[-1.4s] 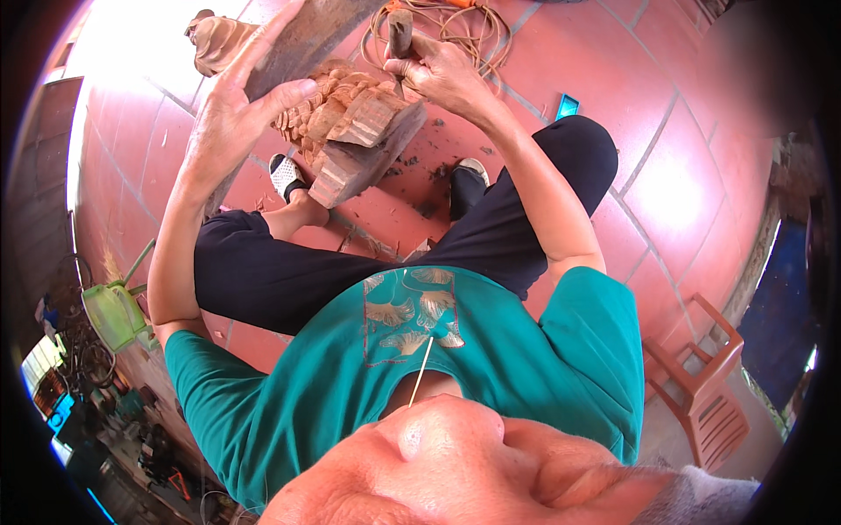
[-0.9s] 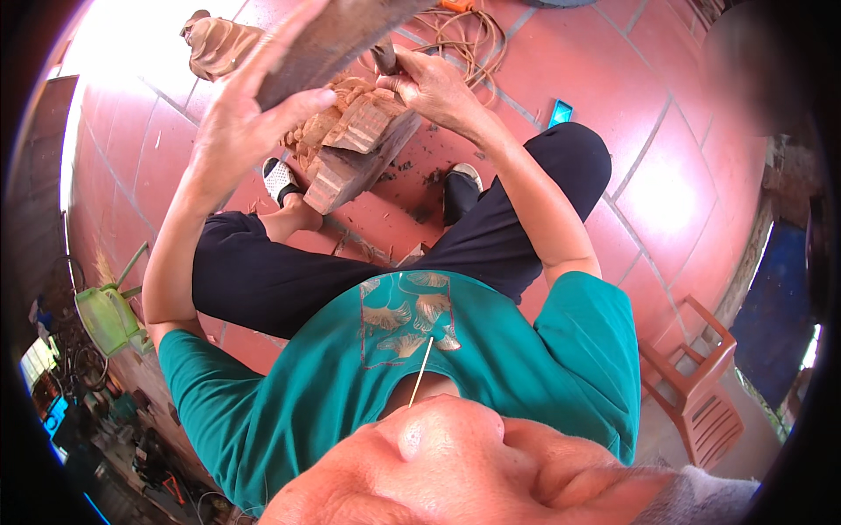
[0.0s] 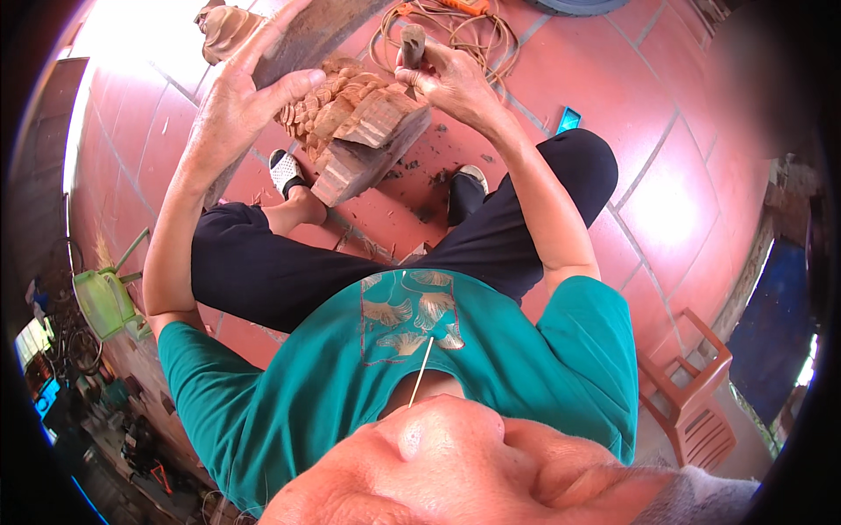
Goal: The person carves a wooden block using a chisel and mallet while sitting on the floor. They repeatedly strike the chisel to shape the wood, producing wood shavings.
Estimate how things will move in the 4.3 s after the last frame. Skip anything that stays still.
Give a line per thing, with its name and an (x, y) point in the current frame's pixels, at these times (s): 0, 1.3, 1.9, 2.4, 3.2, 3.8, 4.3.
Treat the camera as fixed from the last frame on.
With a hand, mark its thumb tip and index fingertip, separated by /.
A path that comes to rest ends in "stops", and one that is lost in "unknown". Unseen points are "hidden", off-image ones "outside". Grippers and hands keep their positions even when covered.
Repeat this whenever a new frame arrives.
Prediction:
long wooden mallet stick: (279, 63) (267, 69) (326, 56) (325, 60) (316, 60) (300, 61) (323, 66)
wooden-handled chisel: (413, 58) (423, 43) (407, 55) (411, 54) (413, 54) (430, 48) (415, 62)
left hand: (314, 77)/(304, 2) (302, 73)/(281, 10) (339, 77)/(330, 10) (350, 84)/(344, 15) (343, 82)/(336, 7) (334, 79)/(325, 7) (349, 89)/(346, 11)
right hand: (397, 75)/(402, 63) (408, 57)/(414, 46) (395, 67)/(400, 57) (401, 66)/(408, 55) (402, 69)/(406, 56) (413, 63)/(419, 51) (406, 74)/(408, 60)

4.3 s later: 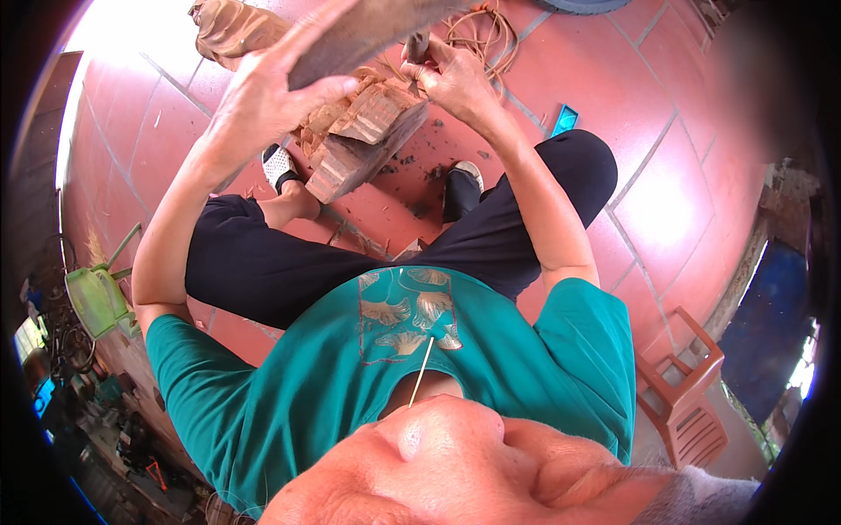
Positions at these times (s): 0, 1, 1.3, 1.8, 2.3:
long wooden mallet stick: (322, 59) (242, 115) (297, 142) stops
wooden-handled chisel: (415, 56) (409, 14) (407, 19) (390, 39) (370, 43)
left hand: (348, 84)/(347, 3) (259, 100)/(265, 73) (311, 162)/(309, 134) (318, 161)/(312, 139) (327, 170)/(315, 143)
right hand: (406, 68)/(408, 54) (393, 28)/(404, 18) (390, 35)/(399, 20) (373, 57)/(383, 44) (363, 64)/(367, 46)

